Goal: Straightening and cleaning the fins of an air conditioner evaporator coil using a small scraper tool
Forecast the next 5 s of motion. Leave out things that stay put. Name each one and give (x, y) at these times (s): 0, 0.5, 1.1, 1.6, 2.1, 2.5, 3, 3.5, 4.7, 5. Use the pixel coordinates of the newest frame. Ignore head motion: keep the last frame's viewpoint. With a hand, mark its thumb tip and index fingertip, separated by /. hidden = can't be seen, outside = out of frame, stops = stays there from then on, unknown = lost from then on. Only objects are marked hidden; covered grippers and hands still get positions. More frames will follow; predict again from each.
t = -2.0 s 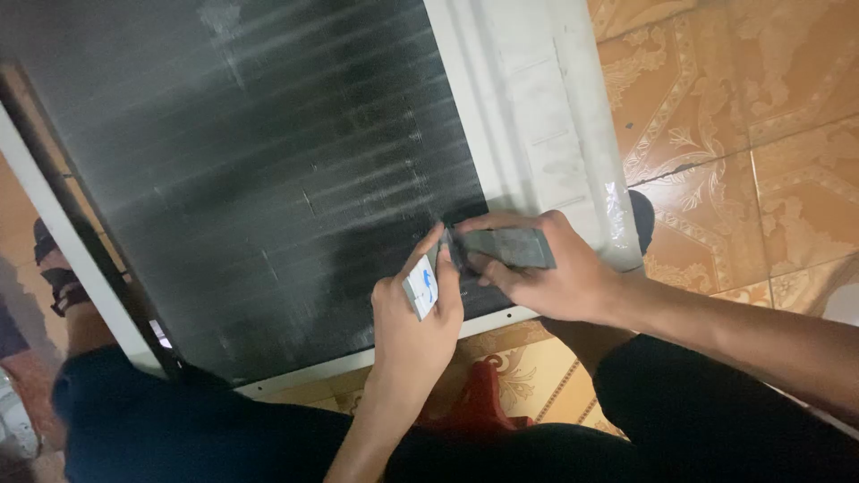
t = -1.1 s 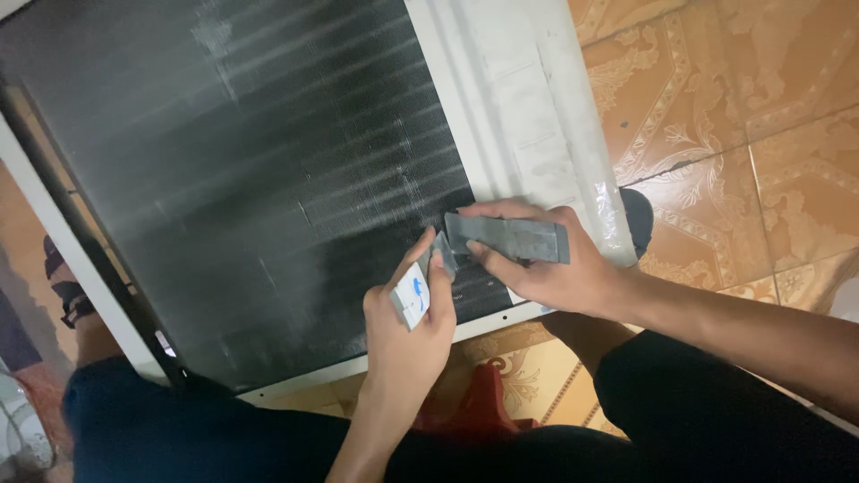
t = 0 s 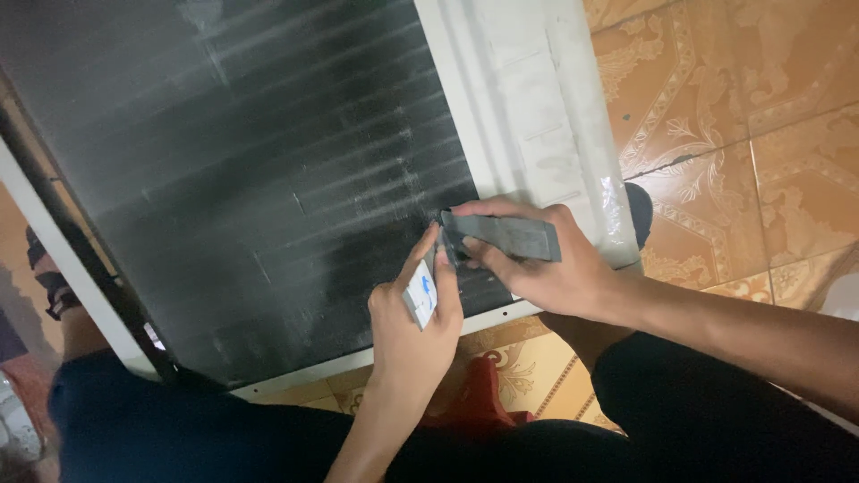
plain gray metal scraper: (502, 236) (498, 253) (509, 239) (509, 234) (476, 249) (495, 251) (506, 239) (518, 232) (492, 252) (504, 248)
right hand: (482, 254)/(458, 218) (484, 264)/(457, 236) (493, 263)/(461, 233) (485, 252)/(465, 215) (468, 256)/(444, 219) (485, 267)/(457, 234) (488, 263)/(456, 231) (493, 250)/(476, 213) (481, 256)/(450, 235) (489, 258)/(462, 237)

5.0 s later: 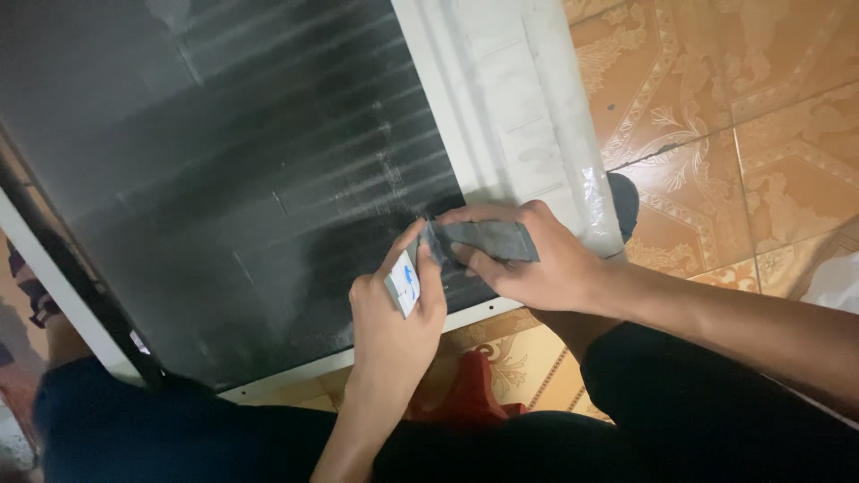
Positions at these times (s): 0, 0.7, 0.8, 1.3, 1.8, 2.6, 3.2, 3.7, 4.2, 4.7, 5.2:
metal scraper with white and blue label: (408, 276) (411, 277) (411, 278) (412, 275) (410, 276) (408, 278) (409, 276) (382, 290) (401, 282) stops
plain gray metal scraper: (486, 240) (477, 242) (476, 244) (483, 245) (516, 231) (485, 254) (503, 247) (514, 239) (503, 247) (497, 242) (487, 244)
left hand: (424, 256)/(428, 226) (427, 260)/(424, 234) (429, 260)/(425, 234) (428, 258)/(425, 232) (430, 259)/(421, 229) (430, 259)/(423, 230) (424, 259)/(427, 227) (402, 270)/(409, 233) (423, 261)/(422, 225) stops
right hand: (471, 250)/(445, 230) (473, 259)/(445, 223) (474, 257)/(442, 228) (466, 261)/(440, 230) (486, 243)/(470, 217) (470, 263)/(446, 230) (478, 254)/(446, 224) (483, 249)/(466, 228) (475, 256)/(458, 236) (471, 259)/(453, 223) (462, 248)/(441, 220)

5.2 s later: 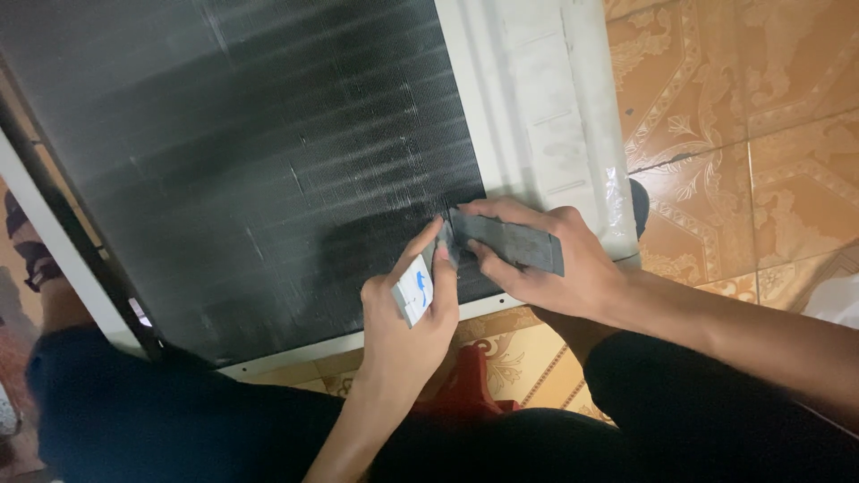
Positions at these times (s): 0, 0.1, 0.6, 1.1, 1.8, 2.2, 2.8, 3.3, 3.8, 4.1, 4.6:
plain gray metal scraper: (507, 241) (507, 242) (504, 244) (505, 241) (504, 242) (492, 242) (510, 249) (512, 248) (518, 243) (526, 239) (512, 247)
right hand: (481, 244)/(462, 213) (482, 243)/(461, 214) (479, 244)/(458, 216) (482, 241)/(461, 214) (479, 244)/(460, 215) (475, 246)/(450, 222) (495, 261)/(465, 234) (486, 262)/(465, 234) (490, 256)/(469, 227) (498, 245)/(478, 222) (491, 249)/(468, 225)

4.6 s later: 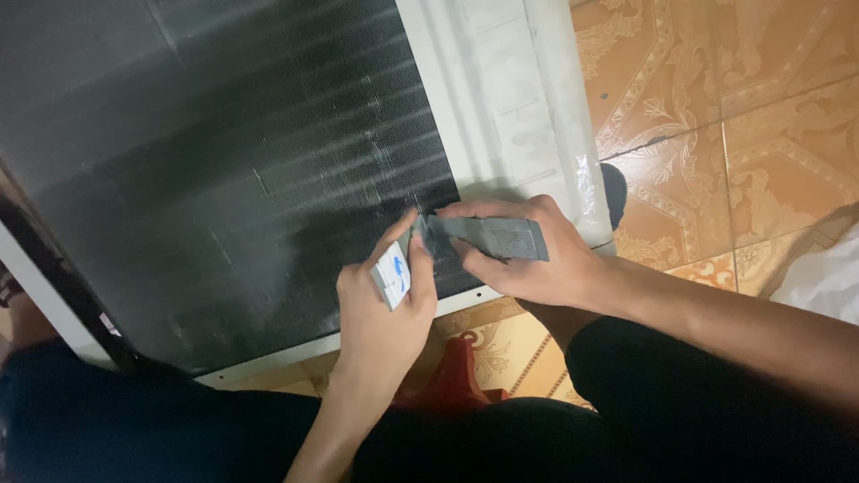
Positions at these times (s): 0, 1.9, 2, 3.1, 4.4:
metal scraper with white and blue label: (397, 267) hidden (293, 447) (399, 295) (399, 295)
plain gray metal scraper: (487, 237) (355, 416) (369, 412) (506, 254) (476, 262)
right hand: (466, 241)/(441, 217) (361, 451)/(327, 416) (377, 433)/(350, 398) (473, 266)/(459, 236) (463, 273)/(434, 248)

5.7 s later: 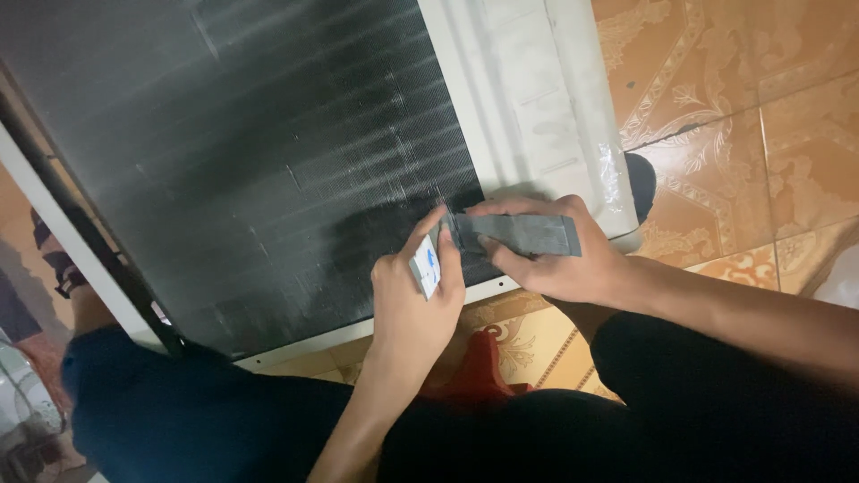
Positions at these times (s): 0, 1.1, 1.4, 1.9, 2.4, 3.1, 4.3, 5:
metal scraper with white and blue label: (428, 260) (418, 270) (413, 266) (417, 260) (415, 274) (424, 270) (427, 269) (435, 269)
plain gray metal scraper: (517, 233) (537, 214) (531, 220) (523, 224) (522, 244) (509, 250) (501, 265) (512, 254)
left hand: (444, 238)/(448, 211) (437, 251)/(432, 211) (431, 244)/(440, 208) (433, 238)/(438, 204) (433, 253)/(443, 219) (439, 248)/(444, 214) (442, 248)/(451, 222) (452, 247)/(457, 217)
right hand: (493, 241)/(473, 219) (505, 234)/(483, 200) (501, 229)/(483, 202) (495, 238)/(476, 205) (503, 257)/(478, 227) (490, 260)/(470, 230) (485, 269)/(462, 241) (491, 258)/(466, 231)

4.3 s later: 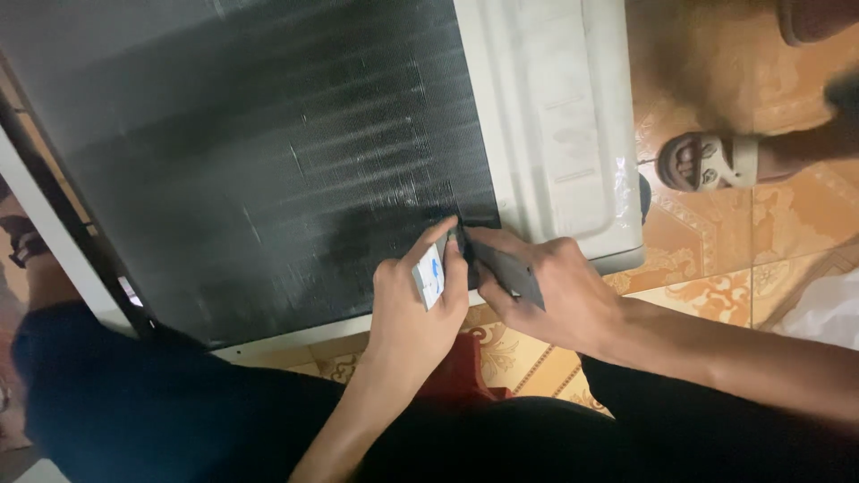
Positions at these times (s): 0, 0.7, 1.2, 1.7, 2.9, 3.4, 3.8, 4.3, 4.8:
metal scraper with white and blue label: (432, 270) (440, 269) (429, 276) (408, 277) (420, 281) (422, 284) (424, 286) (435, 275) (428, 274)
plain gray metal scraper: (507, 271) (521, 262) (533, 260) (544, 250) (528, 254) stops
left hand: (451, 250)/(461, 222) (461, 249)/(468, 217) (458, 260)/(454, 214) (441, 259)/(440, 223) (451, 263)/(448, 231) (452, 266)/(448, 230) (452, 265)/(448, 230) (455, 257)/(462, 222) (455, 260)/(461, 223)
right hand: (490, 274)/(468, 243) (498, 263)/(476, 233) (501, 263)/(481, 231) (507, 263)/(494, 227) (500, 263)/(487, 223) (500, 264)/(488, 224) (500, 264)/(484, 225) (497, 263)/(476, 232) (505, 265)/(480, 237)

